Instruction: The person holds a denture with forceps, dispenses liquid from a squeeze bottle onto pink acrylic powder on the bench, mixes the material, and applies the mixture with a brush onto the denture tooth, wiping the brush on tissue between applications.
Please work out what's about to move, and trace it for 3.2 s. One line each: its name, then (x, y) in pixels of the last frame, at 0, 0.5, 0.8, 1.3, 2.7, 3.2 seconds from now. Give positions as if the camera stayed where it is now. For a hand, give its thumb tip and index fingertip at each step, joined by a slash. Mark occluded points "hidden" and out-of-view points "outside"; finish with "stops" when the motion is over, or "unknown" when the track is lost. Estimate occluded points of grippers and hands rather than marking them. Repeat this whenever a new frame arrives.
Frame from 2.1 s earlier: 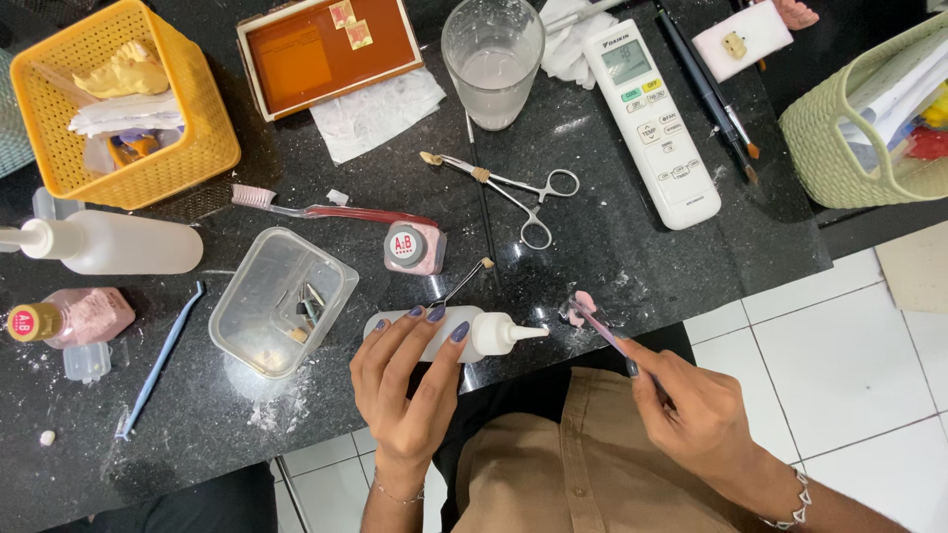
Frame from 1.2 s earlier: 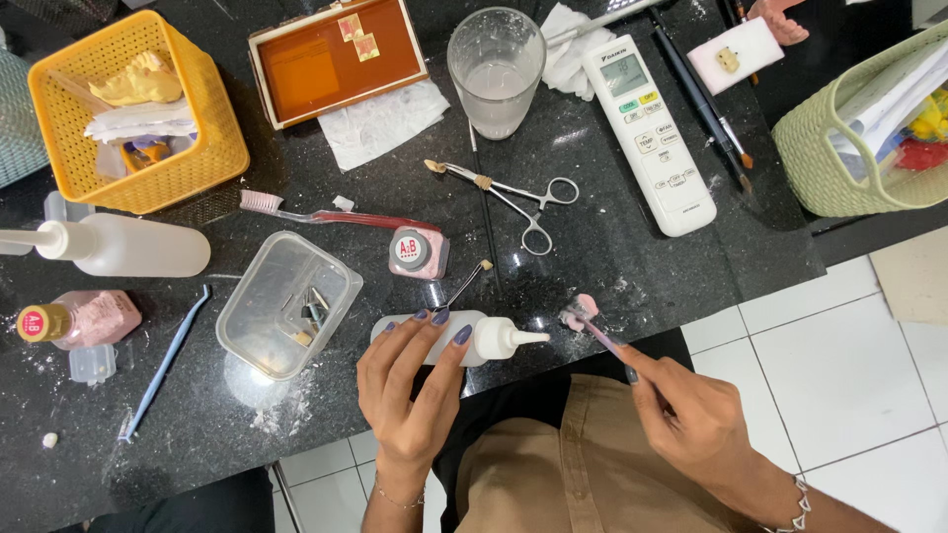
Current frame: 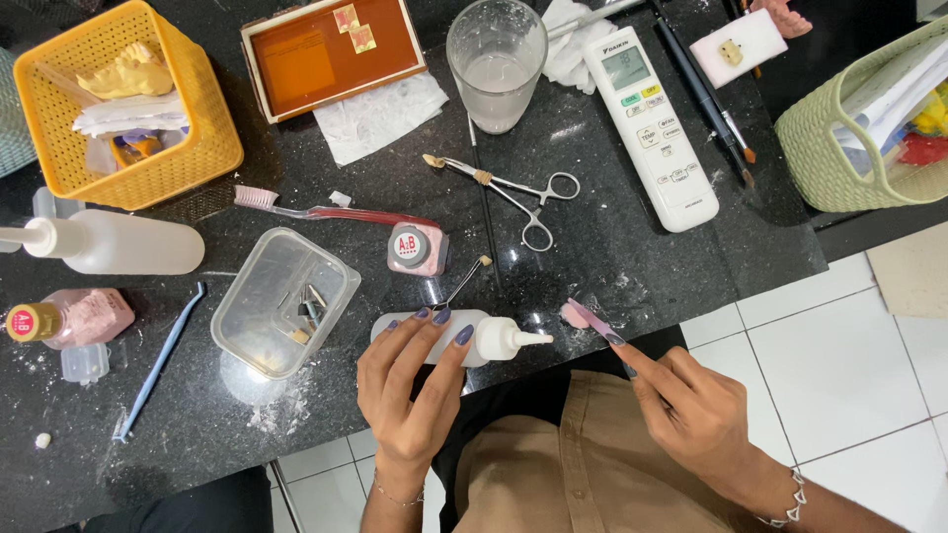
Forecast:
small white squeeze bottle with black lettering: (456, 338) (458, 338) (458, 336) (455, 336) (453, 336) (351, 358)
purple-pink mixing spatula: (615, 339) (606, 360) (605, 354) (606, 360) (633, 332) (637, 332)
left hand: (459, 345)/(465, 335) (460, 342)/(466, 335) (461, 343)/(467, 335) (461, 343)/(464, 334) (456, 346)/(457, 336) (377, 352)/(320, 362)
right hand: (639, 371)/(623, 342) (634, 383)/(615, 354) (631, 379)/(614, 350) (638, 380)/(619, 350) (654, 356)/(639, 322) (667, 352)/(650, 320)

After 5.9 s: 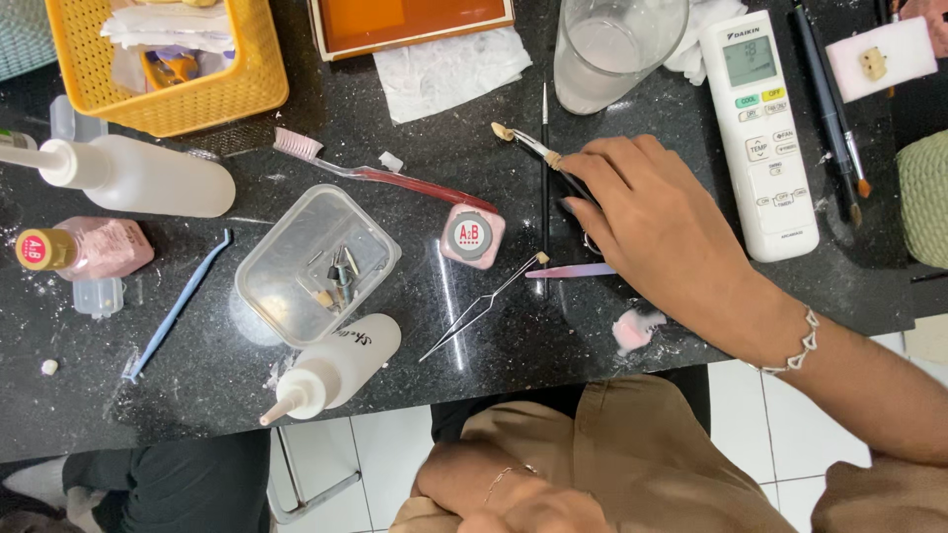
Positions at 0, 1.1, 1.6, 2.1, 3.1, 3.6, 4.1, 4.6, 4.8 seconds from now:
metal forceps clamping a denture tooth: (564, 169) (573, 396) (557, 459) (543, 454) (561, 350) (524, 359) (505, 346) (498, 374) (430, 410)
clean white tissue sheet: hidden hidden hidden hidden hidden hidden (709, 292) (687, 434) (627, 413)
left hand: outside (572, 401)/(579, 384) (535, 435)/(543, 434) (531, 431)/(539, 427) (556, 329)/(572, 328) (527, 302)/(545, 318) (484, 420)/(552, 288) (529, 481)/(552, 375) (536, 443)/(525, 394)
right hand: (576, 211)/(571, 167) (610, 422)/(607, 383) (598, 268)/(562, 241) (553, 249)/(551, 222) (638, 382)/(617, 371) (705, 215)/(684, 180) (816, 265)/(823, 226) (728, 432)/(717, 416) (716, 411)/(691, 375)

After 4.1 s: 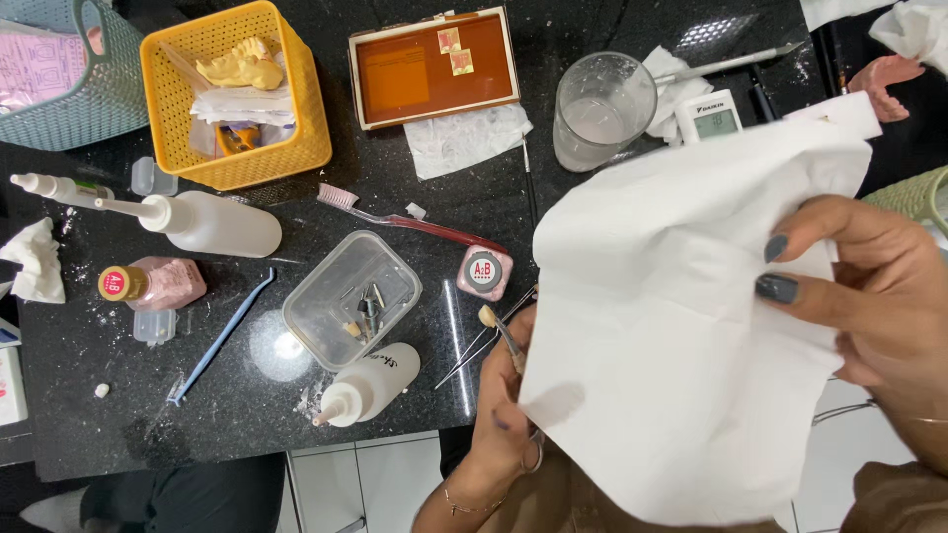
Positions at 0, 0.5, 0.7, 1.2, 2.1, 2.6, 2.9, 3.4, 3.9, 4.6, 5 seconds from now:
metal forceps clamping a denture tooth: (517, 360) (510, 389) (451, 423) (446, 482) (511, 470) (502, 421) (494, 461) (496, 454) (488, 472) (501, 469) (516, 470)
clean white tissue sheet: (681, 318) (672, 441) (622, 426) (606, 383) (620, 465) (577, 368) (637, 439) (616, 424) (614, 452) (616, 278) (607, 290)
left hand: (501, 412)/(555, 316) (537, 476)/(557, 394) (543, 453)/(534, 412) (500, 430)/(485, 396) (565, 467)/(566, 449) (576, 421)/(572, 400) (554, 442)/(573, 438) (560, 461)/(551, 387) (568, 451)/(575, 440) (535, 457)/(531, 429) (554, 471)/(558, 450)
right hand: (762, 296)/(762, 265) (707, 440)/(697, 426) (696, 422)/(673, 390) (723, 422)/(689, 357) (646, 472)/(610, 432) (627, 390)/(597, 354) (659, 397)/(671, 421) (706, 438)/(666, 415) (677, 439)/(638, 441) (662, 286)/(634, 269) (614, 258)/(607, 237)

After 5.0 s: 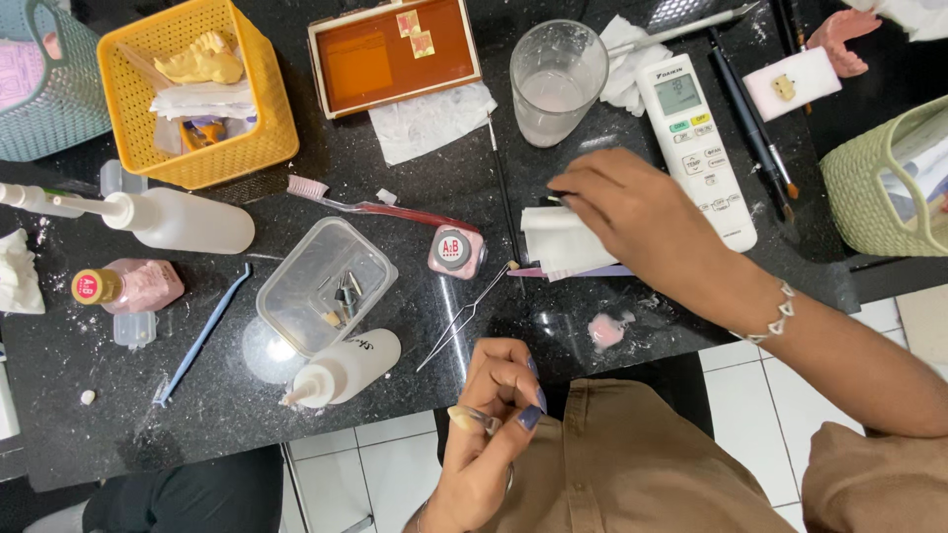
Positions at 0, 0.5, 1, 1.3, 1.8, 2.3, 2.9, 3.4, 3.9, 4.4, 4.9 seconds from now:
metal forceps clamping a denture tooth: (490, 425) (515, 393) (545, 366) (557, 346) (555, 360) (562, 327) (555, 328) (548, 328) (538, 331) (542, 336) (547, 336)
clean white tissue sheet: (570, 241) (562, 251) (590, 237) (578, 221) (577, 236) (577, 227) (584, 227) (587, 244) (581, 237) stops
tiny pale stick: (554, 198) hidden hidden hidden hidden hidden hidden hidden hidden (613, 192) (612, 188)
left hand: (528, 424)/(531, 403) (561, 391)/(572, 358) (587, 361)/(590, 274) (593, 329)/(584, 250) (589, 336)/(590, 269) (574, 287)/(547, 214) (574, 287)/(545, 217) (562, 288)/(550, 228) (546, 288)/(546, 232) (550, 297)/(545, 231) (559, 297)/(557, 235)
right hand: (575, 209)/(566, 188) (573, 217)/(539, 189) (610, 235)/(602, 194) (620, 196)/(603, 183) (643, 260)/(611, 249) (641, 275)/(595, 257) (632, 256)/(615, 216) (599, 231)/(611, 222) (595, 226)/(597, 219) (621, 190)/(615, 178) (619, 194)/(608, 180)

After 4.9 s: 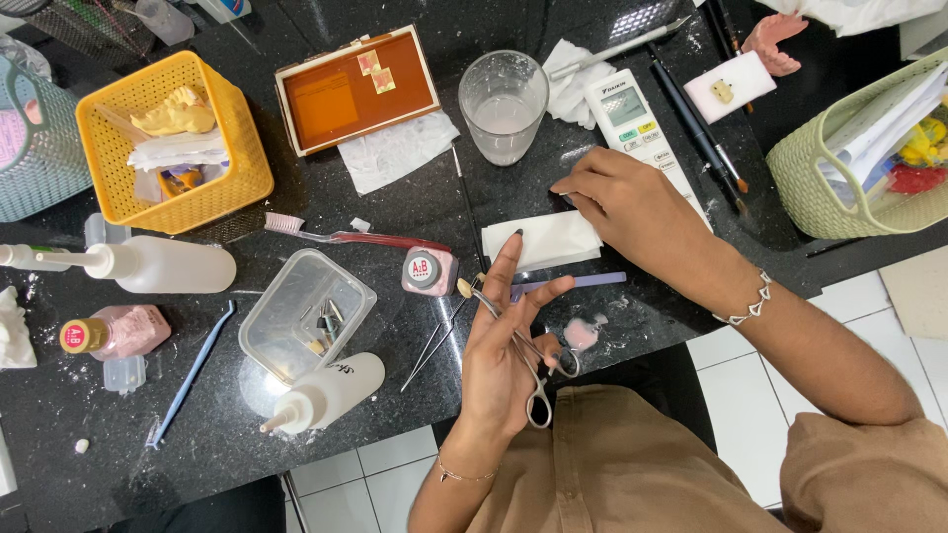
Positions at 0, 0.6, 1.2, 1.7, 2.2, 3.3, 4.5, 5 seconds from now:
metal forceps clamping a denture tooth: (515, 338) (516, 349) (518, 377) (512, 379) (520, 374) (527, 323) (430, 369) (429, 375)
clean white tissue sheet: (542, 241) (538, 242) (529, 239) (535, 209) (534, 232) (533, 222) stops
tiny pale stick: (564, 194) (562, 191) (562, 191) hidden hidden (569, 165) (583, 157) (583, 157)
left hand: (521, 299)/(518, 242) (519, 308)/(523, 252) (538, 346)/(552, 320) (530, 345)/(544, 328) (537, 338)/(553, 320) (538, 293)/(530, 233) (426, 367)/(440, 330) (421, 372)/(442, 336)
right hand: (570, 199)/(559, 187) (584, 256)/(558, 221) (568, 259)/(552, 218) (581, 243)/(584, 233) (593, 277)/(548, 243) (581, 168)/(580, 158) (537, 258)/(518, 237) (483, 236)/(475, 228)

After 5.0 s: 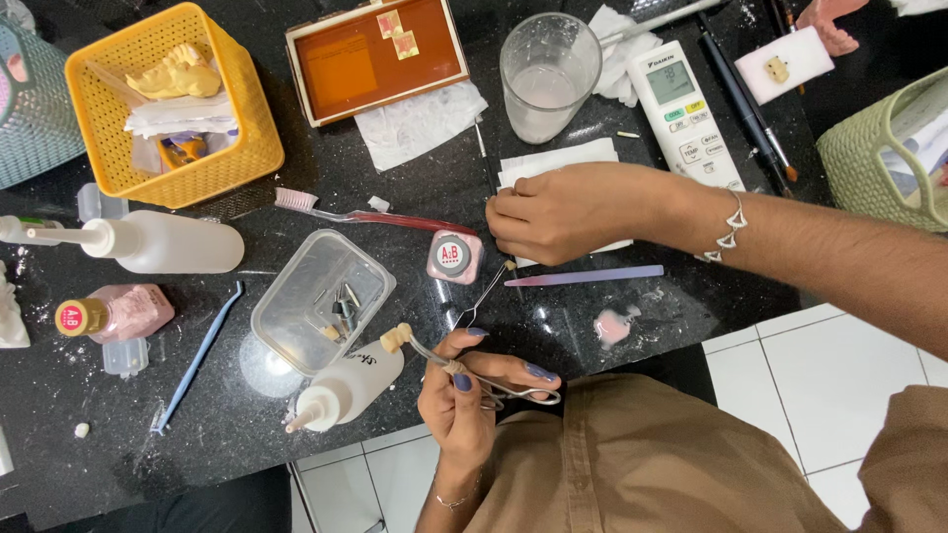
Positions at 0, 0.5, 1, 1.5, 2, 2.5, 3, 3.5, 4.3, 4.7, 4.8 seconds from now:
purple-pink mixing spatula: (585, 275) (585, 275) (638, 314) (625, 307) (646, 319) (680, 341) (660, 348) (653, 337) (629, 252) (636, 241) (637, 244)
metal forceps clamping a denture tooth: (468, 378) (471, 370) (489, 362) (487, 360) (484, 360) (489, 366) (491, 374) (489, 367) stops
thin black fine-tipped brush: (495, 207) (557, 214) (710, 297) (686, 303) (748, 354) (738, 397) (702, 393) (698, 385) (683, 307) (688, 292) (693, 289)
left hand: (461, 375)/(480, 334) (460, 364)/(486, 315) (476, 350)/(494, 301) (476, 353)/(491, 300) (474, 352)/(490, 300) (480, 356)/(496, 304) (483, 363)/(497, 309) (478, 360)/(496, 307) (479, 355)/(495, 302) (485, 354)/(501, 301) (488, 354)/(505, 301)
right hand: (525, 225)/(516, 216) (572, 212)/(558, 217) (667, 319)/(658, 286) (678, 302)/(656, 289) (695, 347)/(679, 316) (714, 380)/(705, 350) (690, 389)/(677, 363) (705, 396)/(668, 354) (681, 313)/(650, 272) (683, 296)/(656, 257) (683, 296)/(661, 256)

